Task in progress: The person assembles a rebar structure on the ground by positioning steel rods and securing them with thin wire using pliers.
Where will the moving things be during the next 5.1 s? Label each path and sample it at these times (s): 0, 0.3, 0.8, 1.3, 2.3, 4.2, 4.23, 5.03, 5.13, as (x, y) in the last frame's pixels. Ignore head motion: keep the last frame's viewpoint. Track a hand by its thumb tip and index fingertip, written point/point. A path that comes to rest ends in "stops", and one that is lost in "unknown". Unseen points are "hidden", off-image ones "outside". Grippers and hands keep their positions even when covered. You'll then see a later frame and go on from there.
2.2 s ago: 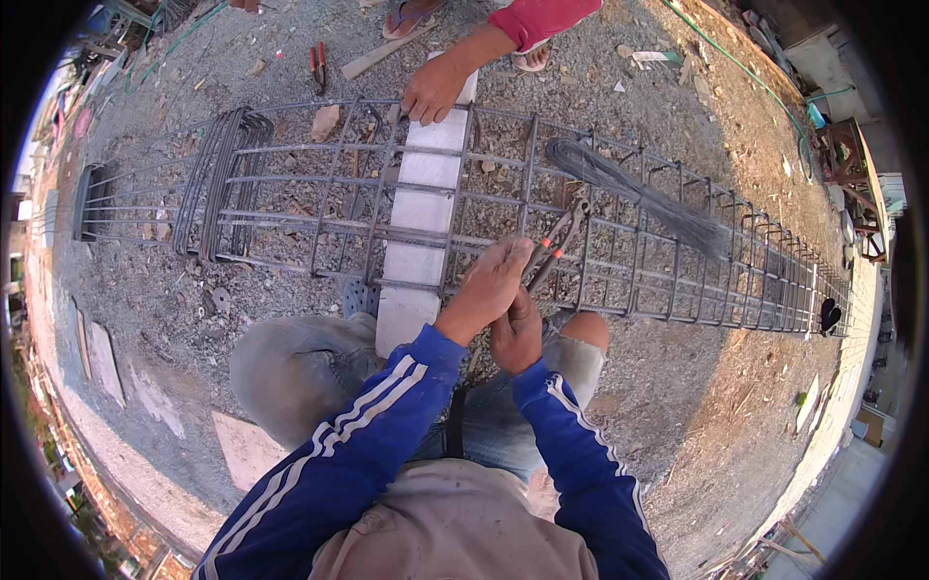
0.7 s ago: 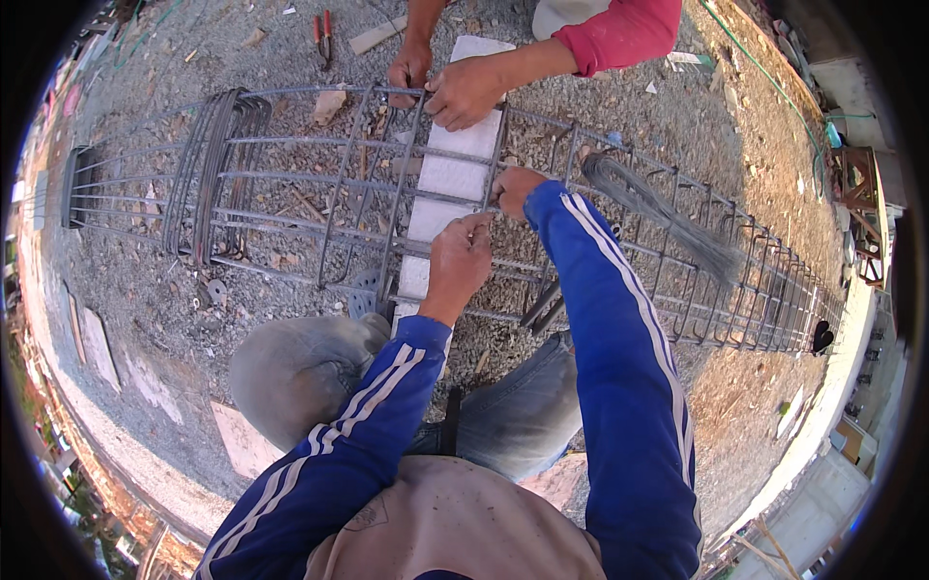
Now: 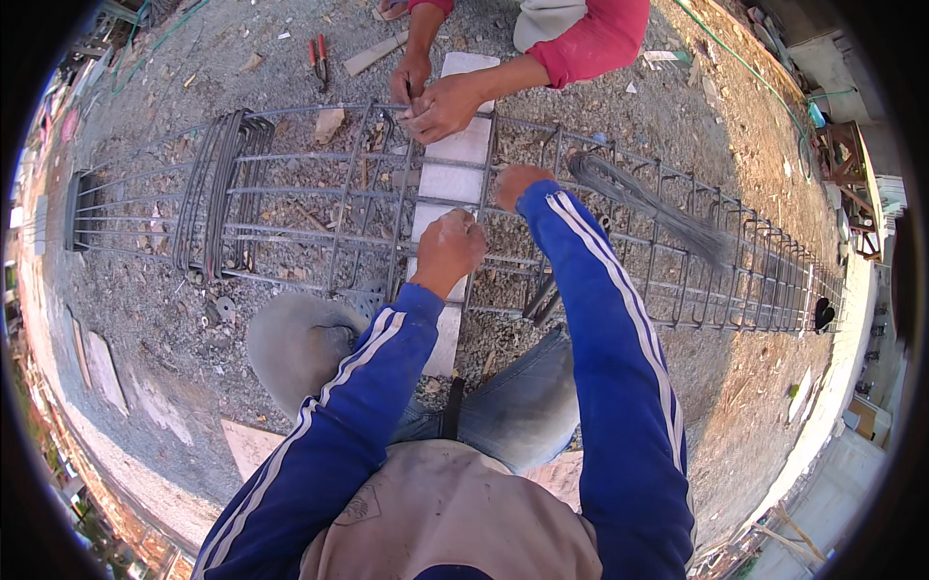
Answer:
short piece of thin tie wire: (480, 207) (480, 211) (485, 207) (481, 189) (479, 190) (479, 210) (479, 208) hidden hidden
left hand: (476, 226)/(467, 222) (480, 224)/(470, 227) (479, 244)/(470, 242) (460, 200)/(458, 197) (417, 182)/(389, 185) (425, 176)/(396, 185) (427, 175)/(397, 184) (431, 178)/(405, 185) (431, 177)/(406, 183)
right hand: (508, 194)/(509, 189) (503, 202)/(508, 204) (495, 202)/(497, 199) (495, 196)/(500, 195) (485, 205)/(504, 207) (483, 221)/(492, 196) (483, 218)/(492, 195) (494, 218)/(483, 204) (491, 219)/(482, 207)

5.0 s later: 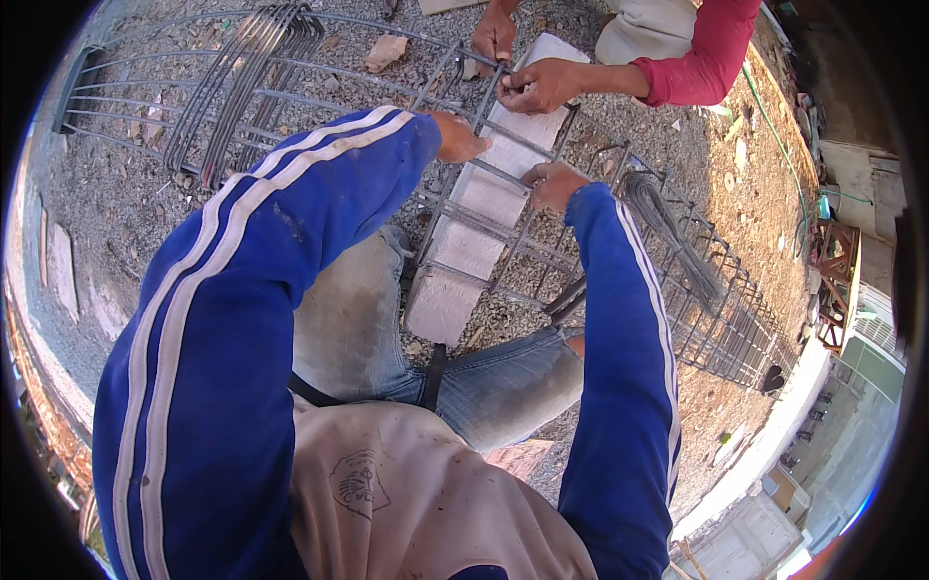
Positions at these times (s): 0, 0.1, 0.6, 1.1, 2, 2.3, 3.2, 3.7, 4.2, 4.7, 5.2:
pliers with orange and black handles: (568, 299) (568, 299) (568, 299) (568, 299) (568, 299) (568, 299) (568, 299) (568, 299) (586, 275) (600, 258) (585, 220)
short piece of thin tie wire: hidden hidden hidden hidden (545, 187) (548, 188) (538, 201) (538, 226) (550, 243) (559, 226) (551, 211)
left hand: (497, 145)/(458, 141) (496, 144)/(460, 139) (495, 145)/(463, 140) (495, 144)/(464, 140) (495, 155)/(463, 144) (527, 162)/(517, 156) (533, 193)/(530, 190) (537, 196)/(533, 197) (539, 215)/(546, 219) (554, 216)/(566, 221) (549, 216)/(561, 223)
right hand: (537, 202)/(526, 184) (534, 203)/(524, 187) (528, 199)/(527, 190) (526, 200)/(527, 192) (546, 192)/(554, 184) (545, 197)/(553, 198) (534, 212)/(543, 207) (534, 229)/(542, 240) (586, 279)/(612, 283) (606, 296)/(612, 282) (631, 260)/(617, 220)

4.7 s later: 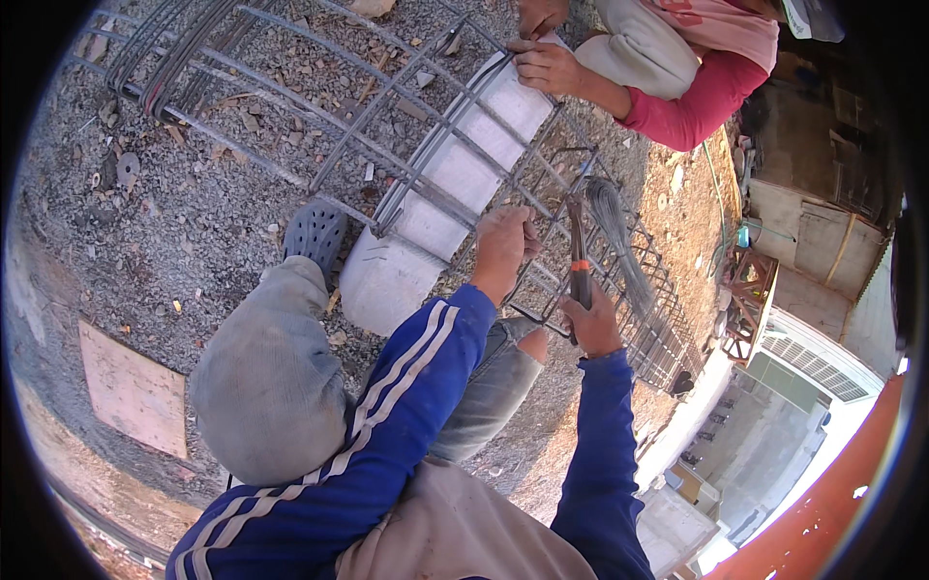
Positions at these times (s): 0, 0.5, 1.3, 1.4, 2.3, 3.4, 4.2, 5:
pliers with orange and black handles: (579, 258) (578, 222) (565, 239) (568, 242) (549, 248) (574, 179) (561, 265) (585, 220)
short piece of thin tie wire: (528, 220) (522, 204) (530, 199) hidden hidden hidden hidden hidden
left hand: (526, 209)/(535, 216) (519, 209)/(529, 217) (549, 181)/(561, 206) (558, 187)/(562, 212) (558, 202)/(561, 210) (547, 164)/(562, 168) (555, 196)/(553, 215) (554, 180)/(565, 194)
right hand: (565, 296)/(569, 282) (600, 263)/(586, 223) (571, 290)/(573, 285) (569, 296)/(579, 282) (538, 290)/(548, 283) (632, 194)/(631, 166) (567, 299)/(581, 295) (612, 269)/(622, 238)

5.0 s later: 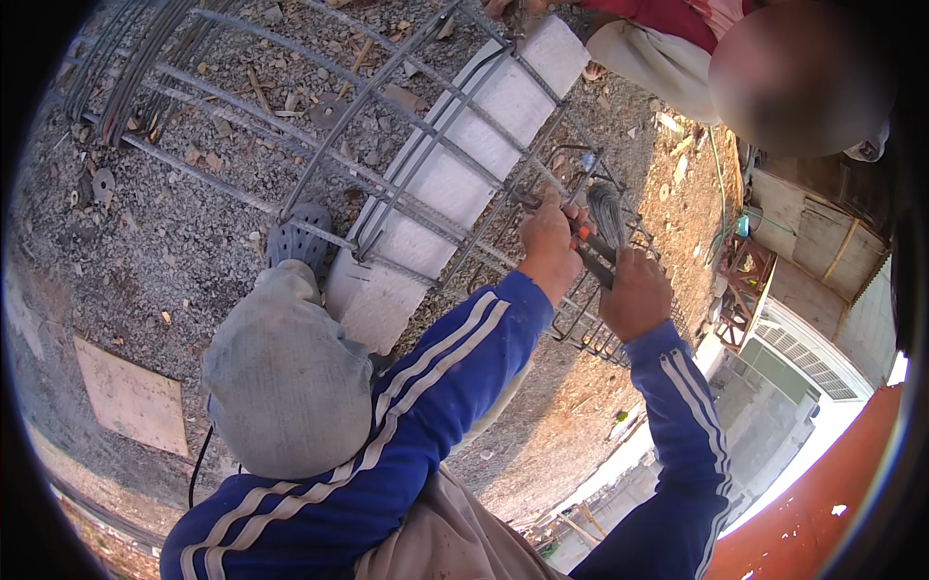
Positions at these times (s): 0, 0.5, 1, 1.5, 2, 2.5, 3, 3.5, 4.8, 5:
pliers with orange and black handles: (582, 236) (567, 251) (577, 247) (568, 258) (528, 259) (510, 278) (513, 279) (508, 289) stops
short piece of thin tie wire: hidden hidden hidden hidden (527, 224) (497, 249) (479, 214) (496, 120) (497, 114) (508, 112)
left hand: (551, 187)/(562, 203) (566, 213)/(565, 234) (558, 195)/(575, 214) (556, 202)/(562, 224) (534, 244)/(517, 241) (513, 272)/(517, 276) (416, 207)/(413, 188) (386, 202)/(383, 174) (448, 148)/(451, 119) (451, 196)/(457, 163)
right hand: (606, 287)/(619, 255) (576, 274)/(591, 261) (603, 286)/(618, 266) (585, 292)/(598, 279) (529, 307)/(538, 294) (510, 307)/(517, 281) (513, 276)/(509, 250) (540, 154)/(533, 141) (530, 125)/(529, 125) (543, 125)/(542, 126)

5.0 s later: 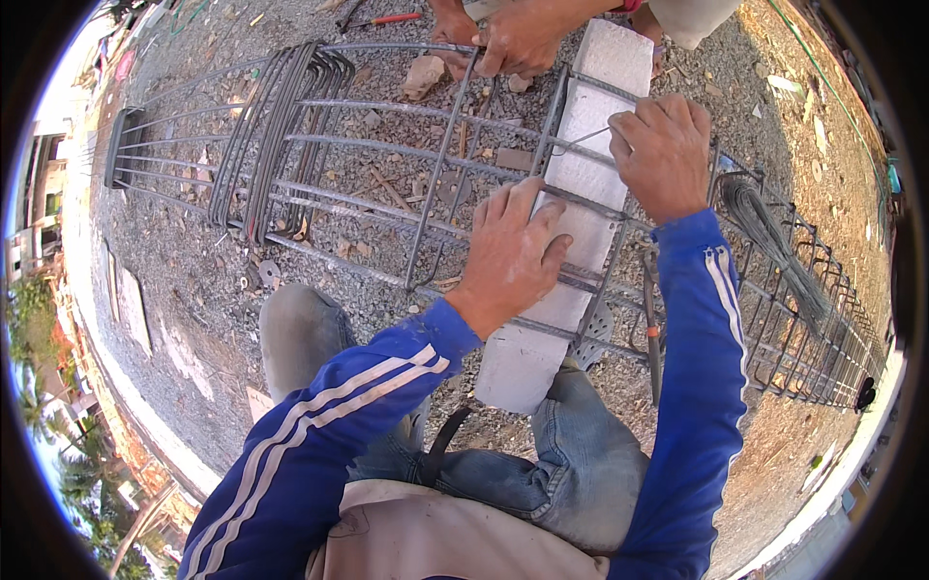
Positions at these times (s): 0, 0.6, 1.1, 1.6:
short piece of thin tie wire: (586, 136) (554, 163) (554, 164) (540, 178)
left hand: (564, 241)/(559, 205) (537, 227)/(533, 197) (537, 226)/(535, 188) (533, 224)/(531, 198)
right hand: (626, 135)/(626, 136) (578, 165)/(572, 160) (584, 160)/(572, 153) (575, 178)/(560, 170)

